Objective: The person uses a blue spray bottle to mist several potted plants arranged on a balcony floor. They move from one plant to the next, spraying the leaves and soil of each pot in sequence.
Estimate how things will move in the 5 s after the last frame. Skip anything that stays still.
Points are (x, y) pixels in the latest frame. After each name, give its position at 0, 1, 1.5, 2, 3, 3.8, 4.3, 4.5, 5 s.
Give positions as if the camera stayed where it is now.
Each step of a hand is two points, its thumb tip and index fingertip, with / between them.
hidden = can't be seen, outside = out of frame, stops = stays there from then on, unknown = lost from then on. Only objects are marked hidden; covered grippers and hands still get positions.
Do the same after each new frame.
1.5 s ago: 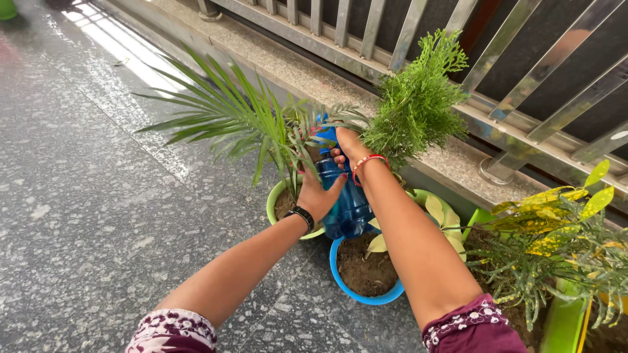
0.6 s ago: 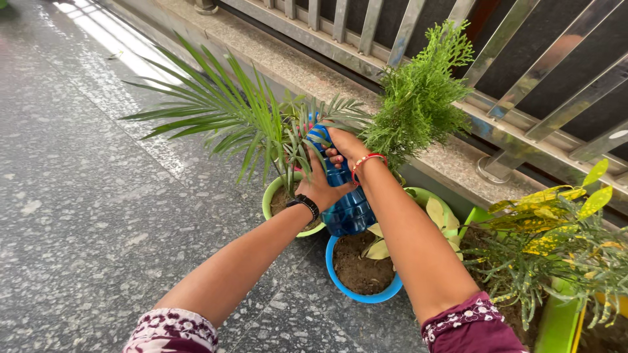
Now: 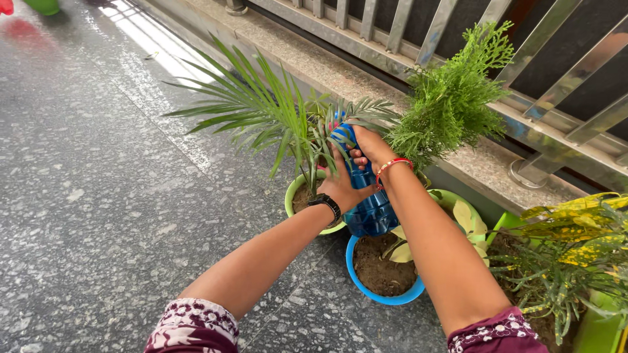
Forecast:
blue pump spray bottle: (361, 179) (358, 180) (360, 183) (365, 189) outside outside outside outside outside
left hand: (380, 192)/(329, 142) (377, 193)/(330, 146) (377, 196)/(331, 151) (354, 181)/(342, 166) outside outside outside outside outside
right hand: (350, 121)/(353, 145) (348, 121)/(349, 146) (351, 123)/(352, 149) (364, 130)/(360, 162) outside outside outside outside outside

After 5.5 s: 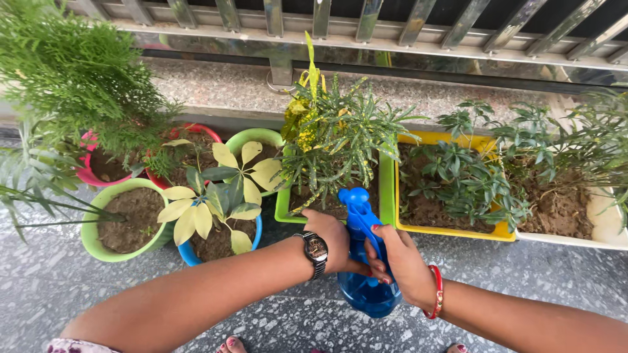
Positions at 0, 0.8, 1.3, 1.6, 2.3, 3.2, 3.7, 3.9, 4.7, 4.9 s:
blue pump spray bottle: (363, 255) (357, 264) (357, 260) (354, 261) (354, 260) (354, 263) (353, 260) (352, 261) (430, 267) (458, 264)
left hand: (370, 284)/(341, 240) (361, 280)/(354, 246) (356, 289)/(335, 238) (353, 288)/(333, 239) (352, 285)/(343, 236) (349, 285)/(346, 240) (349, 278)/(351, 254) (348, 231)/(334, 218) (516, 188)/(508, 160) (558, 205)/(549, 174)
right hand: (375, 225)/(376, 254) (373, 215)/(368, 251) (368, 217)/(366, 248) (371, 212)/(367, 246) (364, 211)/(361, 243) (361, 206)/(356, 243) (362, 202)/(356, 240) (366, 212)/(360, 247) (486, 233)/(446, 280) (534, 231)/(481, 276)

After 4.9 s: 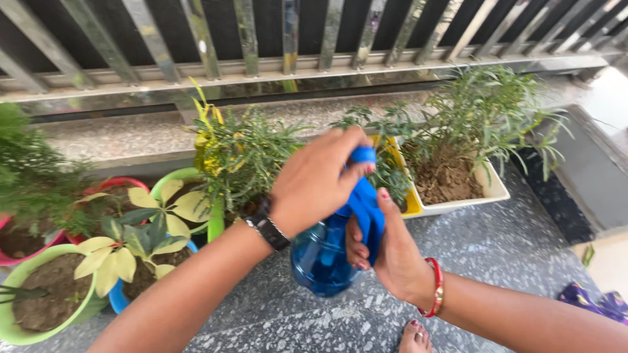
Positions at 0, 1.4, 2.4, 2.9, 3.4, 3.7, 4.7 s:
blue pump spray bottle: (334, 231) (323, 283) (374, 244) (372, 247) stops
left hand: (374, 166)/(365, 147) (325, 228)/(328, 215) (370, 276)/(349, 209) (376, 265)/(348, 238) (345, 259)/(348, 247) (352, 256)/(350, 245) (347, 262)/(349, 244)
right hand: (386, 193)/(362, 239) (336, 226)/(320, 259) (396, 209)/(387, 244) (382, 216)/(378, 241) (375, 217)/(372, 245) stops

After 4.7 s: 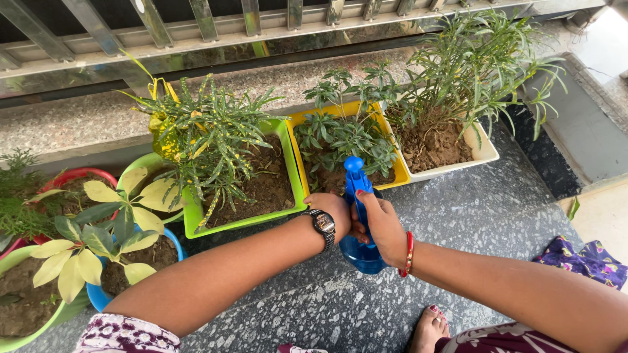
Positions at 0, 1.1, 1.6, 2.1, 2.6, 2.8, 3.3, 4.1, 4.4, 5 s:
blue pump spray bottle: (360, 219) (360, 219) (362, 217) (358, 221) (335, 215) (328, 219) stops
left hand: (339, 234)/(340, 215) (342, 239)/(350, 220) (328, 180)/(356, 209) (352, 176)/(346, 150) (331, 104)/(324, 94) (318, 106)/(311, 96) (314, 107)/(304, 89) (311, 112)/(304, 96) (331, 157)/(324, 144) (328, 148)/(326, 134)
right hand: (361, 191)/(357, 218) (362, 186)/(358, 216) (365, 179)/(360, 209) (361, 176)/(354, 207) (349, 180)/(349, 216) (345, 179)/(344, 215) (345, 179)/(343, 215) (342, 176)/(339, 212) (346, 175)/(341, 211) (346, 172)/(340, 211)

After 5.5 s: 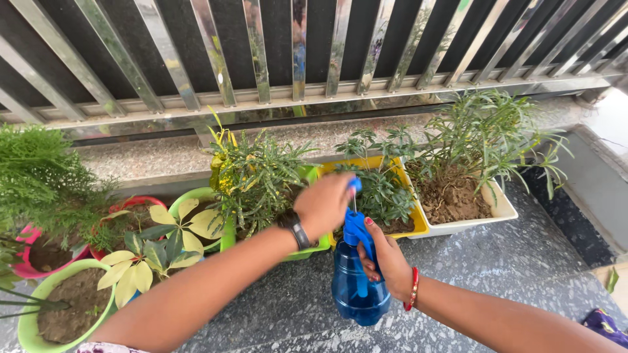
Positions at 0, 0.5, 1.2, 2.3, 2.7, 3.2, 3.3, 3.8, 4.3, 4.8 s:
blue pump spray bottle: (359, 265) (400, 273) (459, 239) (473, 238) (474, 239) (471, 238) (471, 238) (462, 234) (431, 237) (388, 274)
left hand: (352, 188)/(352, 175) (422, 204)/(418, 185) (473, 265)/(444, 199) (479, 259)/(449, 197) (479, 258)/(448, 197) (477, 258)/(447, 197) (478, 257)/(446, 197) (435, 297)/(423, 272) (411, 327)/(398, 312) (380, 320)/(369, 315)
right hand: (370, 220)/(365, 255) (427, 216)/(411, 244) (478, 197)/(469, 224) (484, 198)/(479, 225) (480, 204)/(476, 225) (480, 208)/(477, 227) (479, 206)/(477, 226) (479, 195)/(477, 221) (454, 212)/(458, 243) (409, 248)/(416, 284)

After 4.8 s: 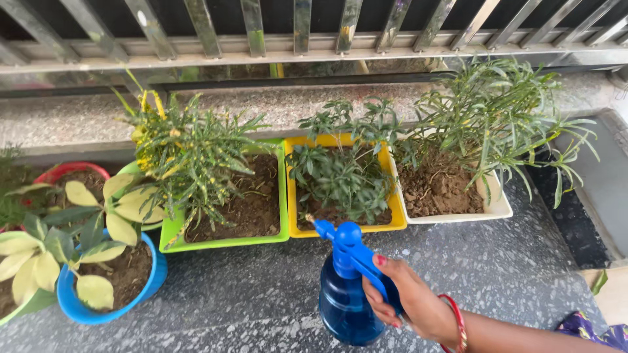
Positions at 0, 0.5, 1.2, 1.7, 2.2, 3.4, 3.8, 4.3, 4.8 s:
blue pump spray bottle: (351, 284) (327, 313) (261, 331) (248, 318) (255, 307) (241, 281) (242, 283) (246, 282) (249, 281)
left hand: (348, 316)/(337, 308) (304, 262)/(295, 243) (247, 255)/(244, 233) (225, 227)/(225, 203) (240, 276)/(223, 223) (256, 312)/(231, 266) (255, 309)/(227, 267) (257, 309)/(231, 264) (259, 306)/(229, 268)
right hand: (381, 257)/(383, 299) (335, 273)/(340, 314) (275, 273)/(280, 313) (263, 267)/(270, 306) (253, 253)/(263, 290) (232, 242)/(238, 273) (227, 241)/(234, 279) (233, 253)/(237, 280) (232, 253)/(235, 280)

